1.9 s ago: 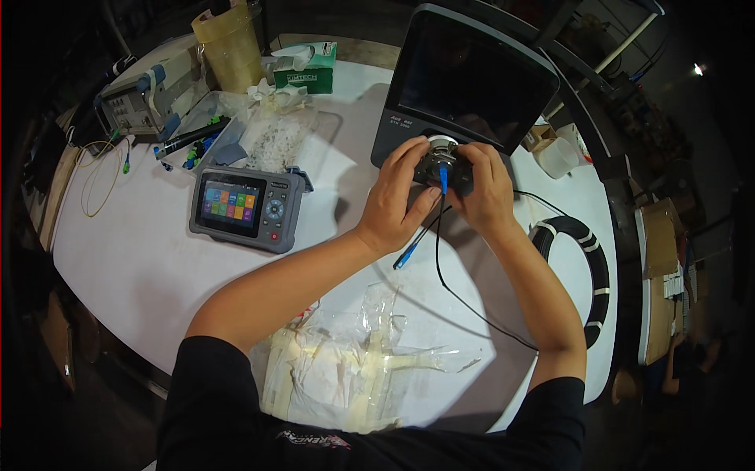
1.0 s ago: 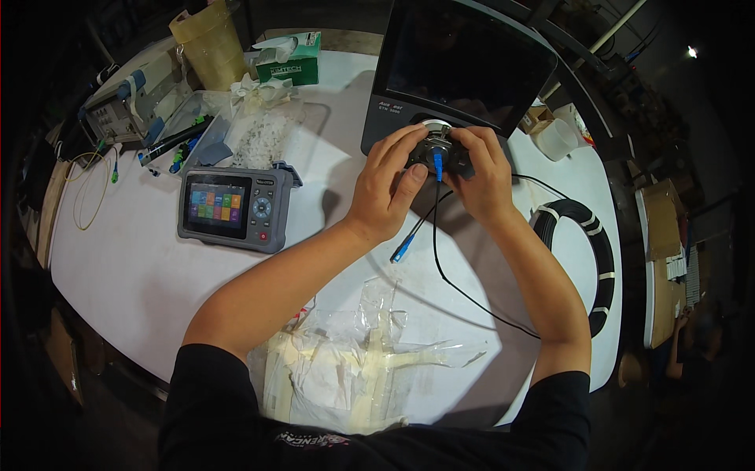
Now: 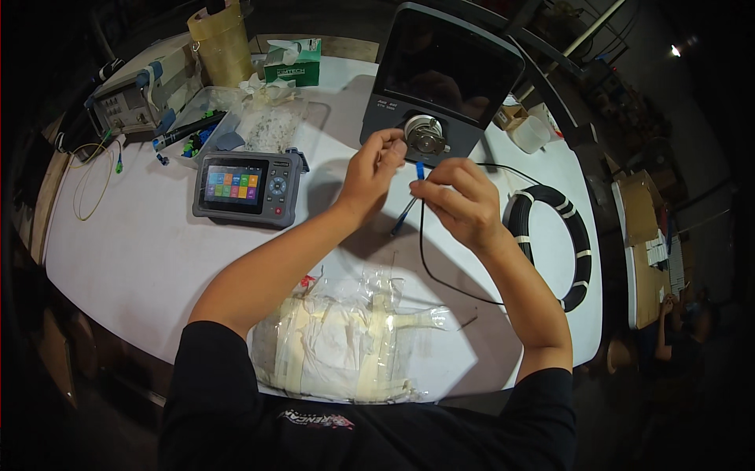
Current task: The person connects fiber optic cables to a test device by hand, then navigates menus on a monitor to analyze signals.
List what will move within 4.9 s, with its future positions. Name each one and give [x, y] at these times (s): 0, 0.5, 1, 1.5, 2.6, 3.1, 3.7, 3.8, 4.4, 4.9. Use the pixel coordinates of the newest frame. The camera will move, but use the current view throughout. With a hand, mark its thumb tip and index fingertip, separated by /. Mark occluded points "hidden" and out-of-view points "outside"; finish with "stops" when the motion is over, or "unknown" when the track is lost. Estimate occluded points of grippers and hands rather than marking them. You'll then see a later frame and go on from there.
gray handheld fiber tester: [247, 188] [247, 188] [247, 188] [247, 188] [257, 187] [287, 233] [390, 284] stops
black fiber cable with blue connector: [420, 172] [381, 204] [354, 209] [370, 240] [383, 236] [432, 196] [418, 226] [420, 224] [413, 228] [413, 228]
left hand: [398, 145]/[401, 136] [383, 183]/[384, 192] [349, 186]/[351, 192] [359, 236]/[357, 231] [192, 156]/[212, 168] [210, 176]/[243, 172] [371, 199]/[396, 220] [366, 199]/[395, 220] [368, 200]/[393, 226] [372, 201]/[396, 225]
right hand: [424, 195]/[419, 187] [451, 244]/[462, 216] [510, 235]/[525, 229] [445, 283]/[450, 273] [406, 235]/[394, 232] [465, 193]/[442, 186] [441, 207]/[422, 219] [440, 207]/[422, 218] [431, 216]/[418, 221] [419, 224]/[417, 222]

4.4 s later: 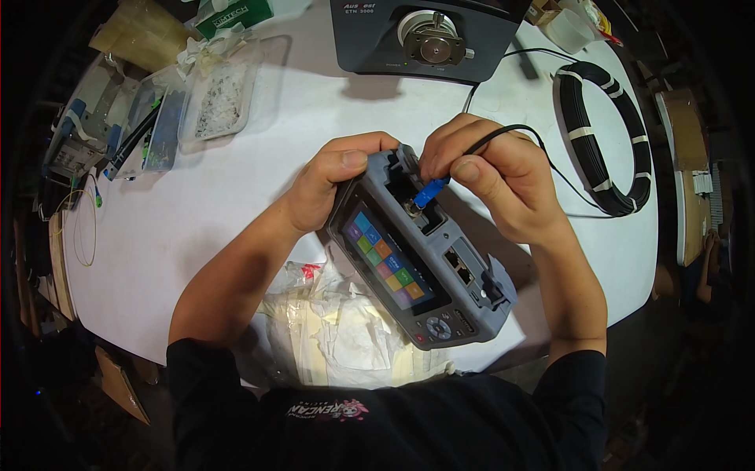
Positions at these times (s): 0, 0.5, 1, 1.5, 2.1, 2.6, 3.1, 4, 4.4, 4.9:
gray handheld fiber tester: [415, 250] [417, 249] [417, 250] [417, 248] [427, 224] [431, 209] [434, 209] [436, 213] stops
black fiber cable with blue connector: [429, 192] [429, 190] [428, 191] [429, 189] [420, 142] stops
left hand: [355, 153]/[405, 172] [362, 152]/[409, 171] [362, 153]/[409, 170] [365, 152]/[408, 170] [363, 141]/[397, 153] [364, 143]/[363, 153] [369, 146]/[373, 142] [393, 259]/[408, 183] [391, 238]/[402, 174] [400, 254]/[408, 180]
right hand: [455, 167]/[436, 172] [439, 180]/[435, 173] [430, 193]/[433, 177] [427, 202]/[425, 184] [506, 145]/[463, 149] [523, 165]/[491, 154] [518, 161]/[481, 153] [532, 177]/[514, 155] [496, 226]/[484, 196] [492, 237]/[483, 203]

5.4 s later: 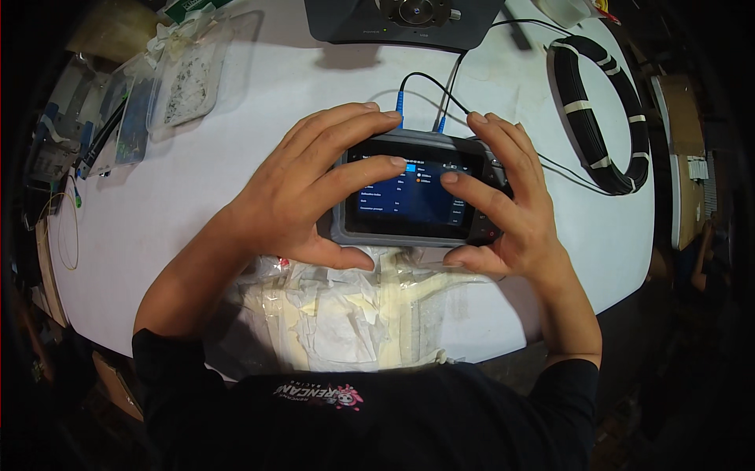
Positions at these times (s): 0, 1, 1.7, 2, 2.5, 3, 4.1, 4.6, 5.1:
left hand: [373, 260]/[402, 163] [371, 251]/[400, 173] [372, 251]/[399, 166] [371, 252]/[398, 169] [372, 250]/[398, 161] [369, 253]/[397, 185] [371, 253]/[398, 168] [371, 256]/[398, 165] [335, 164]/[340, 96]
right hand: [440, 263]/[447, 179] [442, 261]/[448, 165] [445, 254]/[451, 166] [444, 257]/[450, 171] [440, 257]/[445, 174] [443, 255]/[451, 166] [442, 266]/[447, 187] [465, 267]/[470, 178] [527, 152]/[521, 139]

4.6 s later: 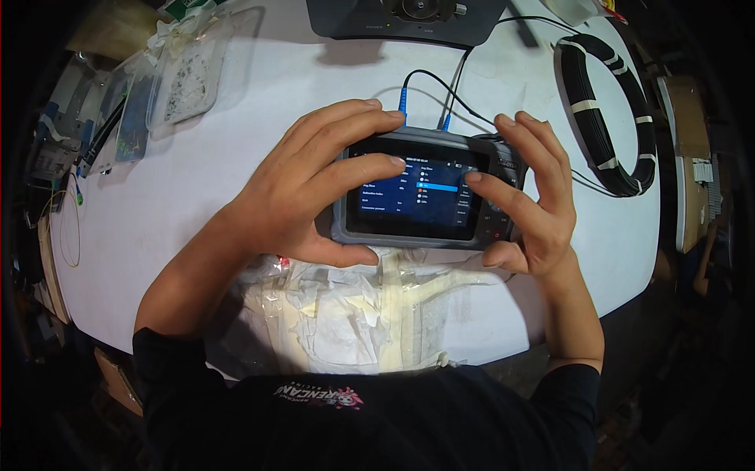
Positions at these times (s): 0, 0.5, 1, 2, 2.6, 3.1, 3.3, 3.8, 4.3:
round silver microscope focus knob: [418, 7] [418, 7] [418, 7] outside stops
left hand: [375, 256]/[404, 163] [338, 162]/[344, 91] [348, 54]/[345, 38] outside outside outside outside outside outside
right hand: [470, 270]/[478, 178] [536, 152]/[530, 138] [516, 85]/[525, 72] [452, 28]/[460, 13] [450, 22]/[455, 15] [455, 19]/[459, 16] [457, 17]/[460, 17] [457, 21]/[462, 15] [457, 25]/[464, 14]

